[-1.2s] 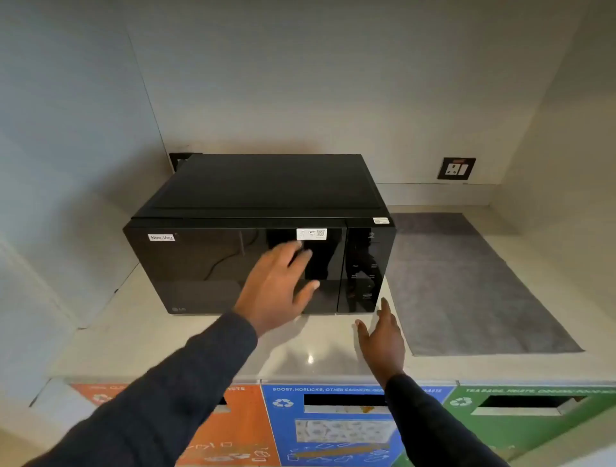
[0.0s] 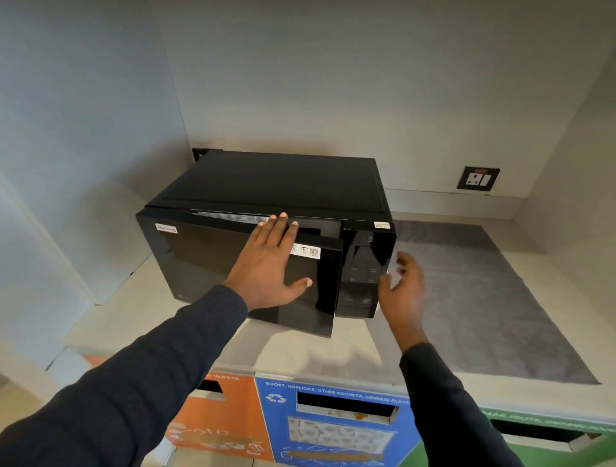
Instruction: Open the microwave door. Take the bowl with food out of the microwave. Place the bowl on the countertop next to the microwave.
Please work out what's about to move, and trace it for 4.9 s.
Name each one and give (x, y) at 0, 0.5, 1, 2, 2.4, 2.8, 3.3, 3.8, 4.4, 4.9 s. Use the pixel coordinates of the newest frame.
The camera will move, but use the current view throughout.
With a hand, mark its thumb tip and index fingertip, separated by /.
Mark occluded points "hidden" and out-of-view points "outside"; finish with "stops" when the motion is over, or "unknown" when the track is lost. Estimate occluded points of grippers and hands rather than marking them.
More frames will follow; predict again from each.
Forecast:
black microwave door: (245, 270) (209, 311) (150, 369) (131, 319) (123, 299) stops
glass bowl of orange food: hidden (268, 242) (268, 242) (268, 242) (268, 242) (268, 242) (268, 242) (268, 242) (264, 256) (282, 312)
left hand: (310, 277)/(293, 223) (276, 271)/(255, 278) (189, 274)/(165, 256) unknown
right hand: (381, 275)/(400, 256) (324, 249)/(343, 214) (326, 253)/(343, 215) (321, 253)/(343, 215) (308, 249)/(338, 218) (265, 289)/(278, 280) (290, 251)/(288, 253) (292, 233)/(290, 234) (271, 258)/(277, 252) (294, 321)/(303, 309)

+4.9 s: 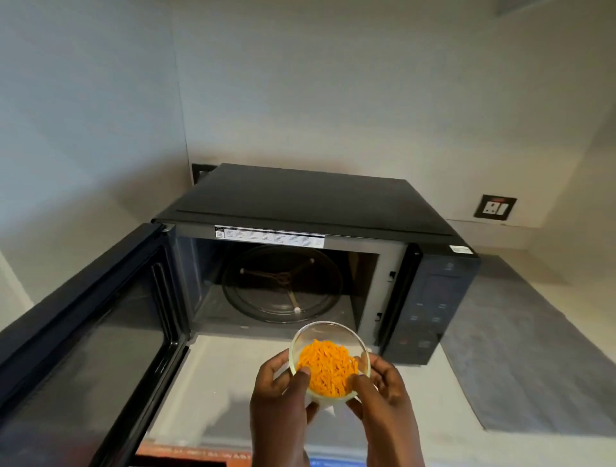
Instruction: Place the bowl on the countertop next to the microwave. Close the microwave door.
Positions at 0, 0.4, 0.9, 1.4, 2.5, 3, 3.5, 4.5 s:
black microwave door: (87, 366) (87, 366) (87, 366) (87, 366) (87, 366) (87, 366) (56, 336) (184, 373)
glass bowl of orange food: (329, 363) (425, 384) (521, 375) (526, 324) (517, 321) stops
left hand: (308, 367)/(299, 352) (406, 389)/(409, 360) (508, 382)/(497, 368) (512, 327)/(509, 332) (535, 353)/(518, 366) (480, 324)/(479, 327) (234, 227)/(208, 240) (232, 281)/(201, 275)
right hand: (353, 378)/(363, 360) (458, 417)/(458, 381) (551, 406)/(544, 375) (554, 337)/(544, 326) (526, 357)/(536, 357) (497, 284)/(505, 260) (396, 286)/(427, 241) (390, 296)/(426, 245)

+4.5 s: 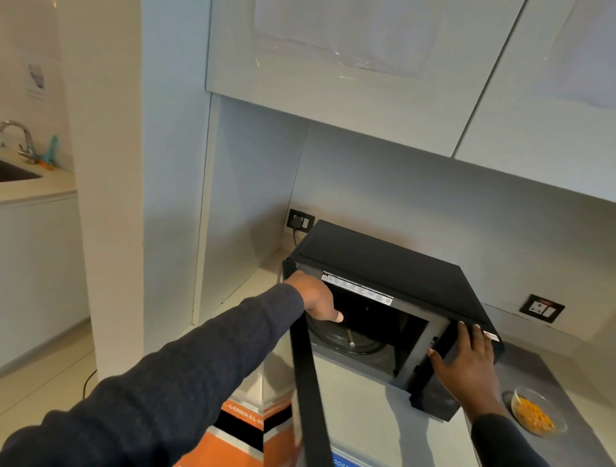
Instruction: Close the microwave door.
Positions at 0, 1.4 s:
black microwave door: (302, 356) (353, 327)
left hand: (343, 312)/(317, 302) (410, 312)/(398, 288)
right hand: (431, 352)/(464, 324) (441, 375)/(413, 382)

